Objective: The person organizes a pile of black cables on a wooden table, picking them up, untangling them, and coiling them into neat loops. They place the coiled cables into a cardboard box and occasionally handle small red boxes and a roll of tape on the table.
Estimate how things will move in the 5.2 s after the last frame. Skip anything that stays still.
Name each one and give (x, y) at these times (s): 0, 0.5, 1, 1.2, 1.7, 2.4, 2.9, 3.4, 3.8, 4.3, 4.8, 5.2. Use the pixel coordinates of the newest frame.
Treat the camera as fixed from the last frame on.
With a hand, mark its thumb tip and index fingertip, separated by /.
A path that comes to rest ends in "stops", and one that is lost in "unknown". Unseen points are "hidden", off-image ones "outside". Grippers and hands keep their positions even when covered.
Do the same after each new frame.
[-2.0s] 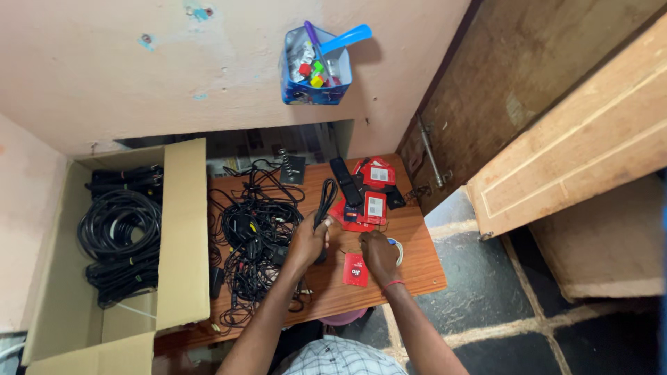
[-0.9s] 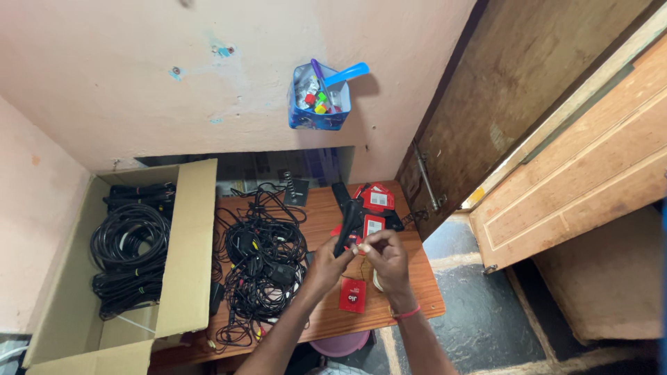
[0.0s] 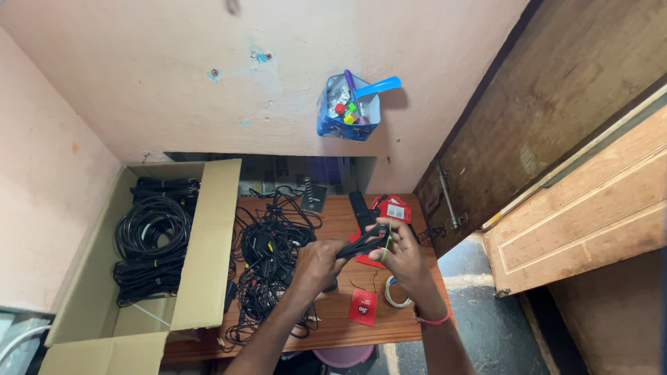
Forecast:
folded black cable bundle: (361, 245) (365, 245) (369, 241) (350, 227) (333, 234) (340, 238) (360, 270) (351, 257) (338, 251) (221, 231) (115, 198) (135, 172)
green rubber band: (387, 243) (376, 239) (364, 239) (348, 248) (354, 239) (342, 267) (352, 270) (348, 256) hidden hidden hidden hidden
left hand: (350, 254)/(349, 246) (344, 247)/(343, 247) (360, 258)/(352, 254) (344, 239)/(340, 244) (337, 247)/(339, 251) (339, 244)/(343, 257) (356, 277)/(356, 261) (346, 263)/(337, 254) (335, 260)/(329, 251) (237, 241)/(229, 234) (139, 189)/(150, 191) (127, 164)/(130, 168)
right hand: (371, 254)/(378, 222) (360, 257)/(369, 235) (365, 237)/(369, 221) (353, 254)/(355, 243) (421, 246)/(400, 230) (344, 291)/(341, 285) (399, 273)/(380, 234) (354, 264)/(355, 255) (340, 254)/(343, 249) (245, 221)/(244, 209) (143, 208)/(130, 188) (166, 168)/(156, 163)

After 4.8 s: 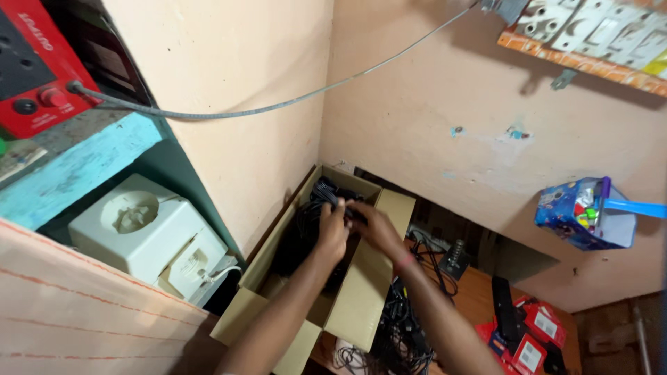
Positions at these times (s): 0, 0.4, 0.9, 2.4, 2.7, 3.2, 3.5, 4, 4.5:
folded black cable bundle: (342, 207) (349, 186) (361, 204) stops
thick black HDMI cable: hidden hidden hidden (461, 340) (484, 334) (522, 343) (526, 350) (502, 347) (500, 338)
left hand: (341, 200)/(344, 202) (341, 174)/(334, 175) (352, 172)/(355, 177) (452, 350)/(446, 329) (479, 357)/(477, 347) (473, 327)/(479, 317) (481, 357)/(473, 323) (481, 357)/(471, 354) (450, 300)/(455, 306)
right hand: (349, 223)/(348, 201) (360, 189)/(354, 181) (380, 181)/(374, 175) (474, 331)/(472, 322) (498, 331)/(493, 320) (536, 344)/(538, 328) (559, 357)/(553, 329) (536, 349)/(536, 331) (535, 346)/(536, 330)

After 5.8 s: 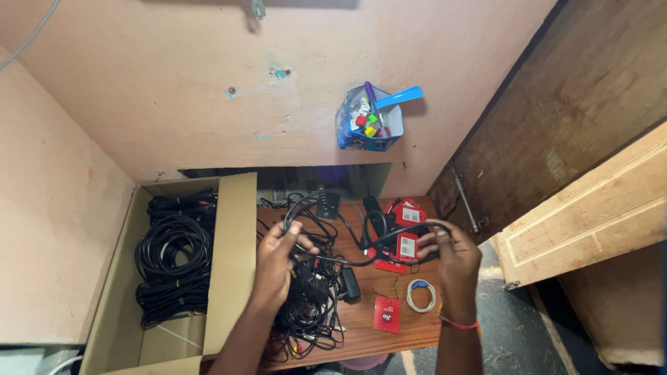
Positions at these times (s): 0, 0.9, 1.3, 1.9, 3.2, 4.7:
thick black HDMI cable: (352, 248) (323, 241) (350, 198) (364, 221) (326, 123) (324, 208)
left hand: (295, 226)/(301, 228) (247, 172)/(250, 160) (261, 173)/(265, 167) (354, 232)/(359, 220) (202, 231)/(232, 230) (322, 192)/(328, 174)
right hand: (439, 229)/(428, 222) (405, 333)/(403, 313) (454, 269)/(434, 265) (377, 231)/(378, 209) (402, 143)/(400, 135) (345, 246)/(332, 235)

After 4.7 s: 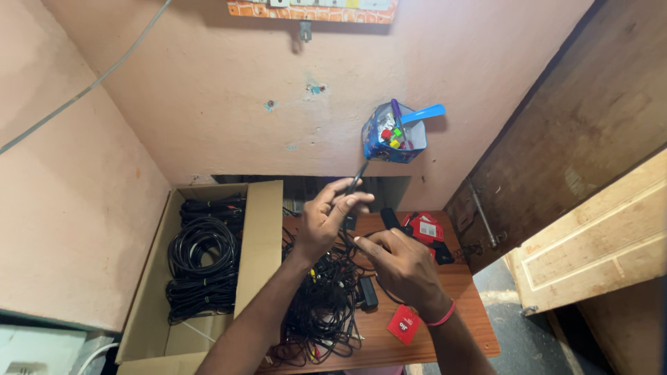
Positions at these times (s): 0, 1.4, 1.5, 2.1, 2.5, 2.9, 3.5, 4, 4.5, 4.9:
thick black HDMI cable: (351, 214) (344, 197) (339, 198) (358, 203) (371, 199) (364, 220) (324, 210) (357, 221) (354, 231) (335, 214)
left hand: (350, 198)/(356, 182) (331, 180)/(358, 185) (325, 177)/(347, 180) (350, 191)/(356, 208) (353, 188)/(363, 217) (359, 198)/(349, 223) (302, 166)/(313, 190) (361, 208)/(362, 230) (351, 223)/(337, 243) (305, 189)/(325, 203)
right hand: (369, 251)/(358, 239) (343, 224)/(339, 212) (340, 243)/(345, 217) (362, 237)/(363, 230) (375, 193)/(379, 189) (373, 204)/(358, 201) (344, 288)/(344, 269) (374, 240)/(379, 233) (389, 217)/(391, 205) (379, 245)/(378, 230)

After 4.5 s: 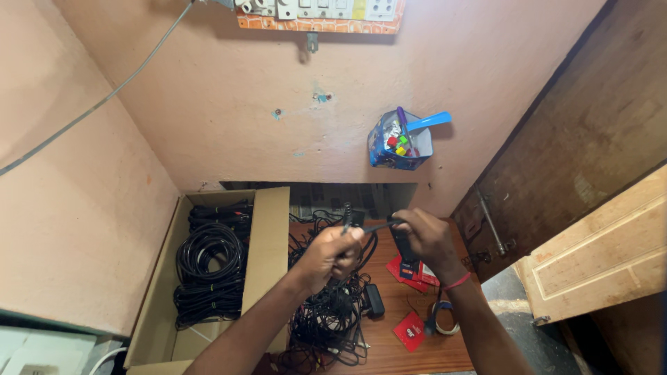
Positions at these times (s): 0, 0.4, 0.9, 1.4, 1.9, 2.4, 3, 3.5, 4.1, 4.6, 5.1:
thick black HDMI cable: (360, 240) (341, 222) (333, 227) (331, 226) (363, 249) (372, 271) (366, 272) (379, 267) (370, 279) (367, 279) (381, 267)
left hand: (357, 231)/(343, 251) (311, 197)/(331, 211) (304, 191)/(331, 189) (331, 206)/(348, 207) (365, 238)/(372, 247) (352, 226)/(367, 269) (368, 244)/(362, 260) (363, 262)/(365, 251) (362, 267)/(366, 266) (356, 269)/(360, 265) (376, 258)/(377, 262)
right hand: (395, 225)/(397, 213) (386, 253)/(384, 238) (367, 296)/(354, 274) (360, 285)/(355, 290) (363, 259)/(364, 277) (370, 271)/(374, 222) (382, 249)/(372, 257) (403, 247)/(388, 256) (376, 261)/(376, 251) (366, 262)/(373, 236) (383, 256)/(389, 240)

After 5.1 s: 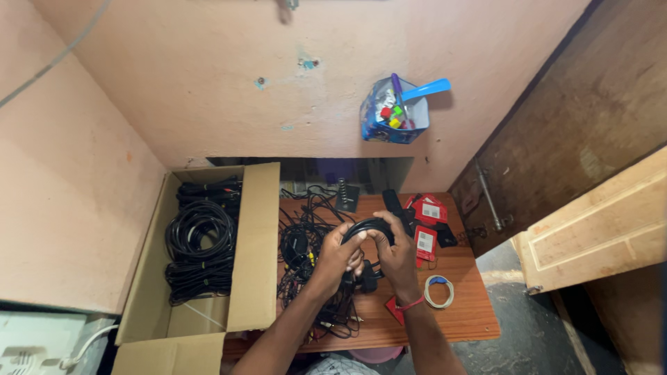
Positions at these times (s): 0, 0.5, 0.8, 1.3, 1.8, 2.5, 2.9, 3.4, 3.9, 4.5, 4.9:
thick black HDMI cable: (368, 242) (394, 245) (391, 256) (387, 265) (389, 261) (397, 259) (409, 271) (411, 275) (405, 274) stops
red Jio SIM packet: (395, 308) (395, 308) (395, 308) (405, 307) (410, 292) stops
thin black twist tie: hidden (404, 283) (404, 283) (407, 279) (419, 251) (442, 263) (422, 264) (425, 267) (419, 263) (423, 263) (425, 272)
left hand: (363, 233)/(364, 236) (382, 220)/(376, 237) (378, 231)/(374, 249) (369, 241)/(369, 258) (368, 238)/(369, 255) (375, 236)/(376, 254) (395, 248)/(396, 266) (394, 247)/(402, 270) (401, 253)/(405, 250) (408, 261)/(407, 265) (408, 279)/(409, 264)
right hand: (370, 231)/(376, 214) (405, 233)/(413, 209) (431, 266)/(427, 264) (401, 280)/(400, 278) (414, 254)/(413, 252) (439, 261)/(438, 257) (415, 267)/(413, 261) (416, 271)/(417, 265) (411, 270)/(412, 261) (417, 270)/(416, 259) (416, 275)/(418, 268)

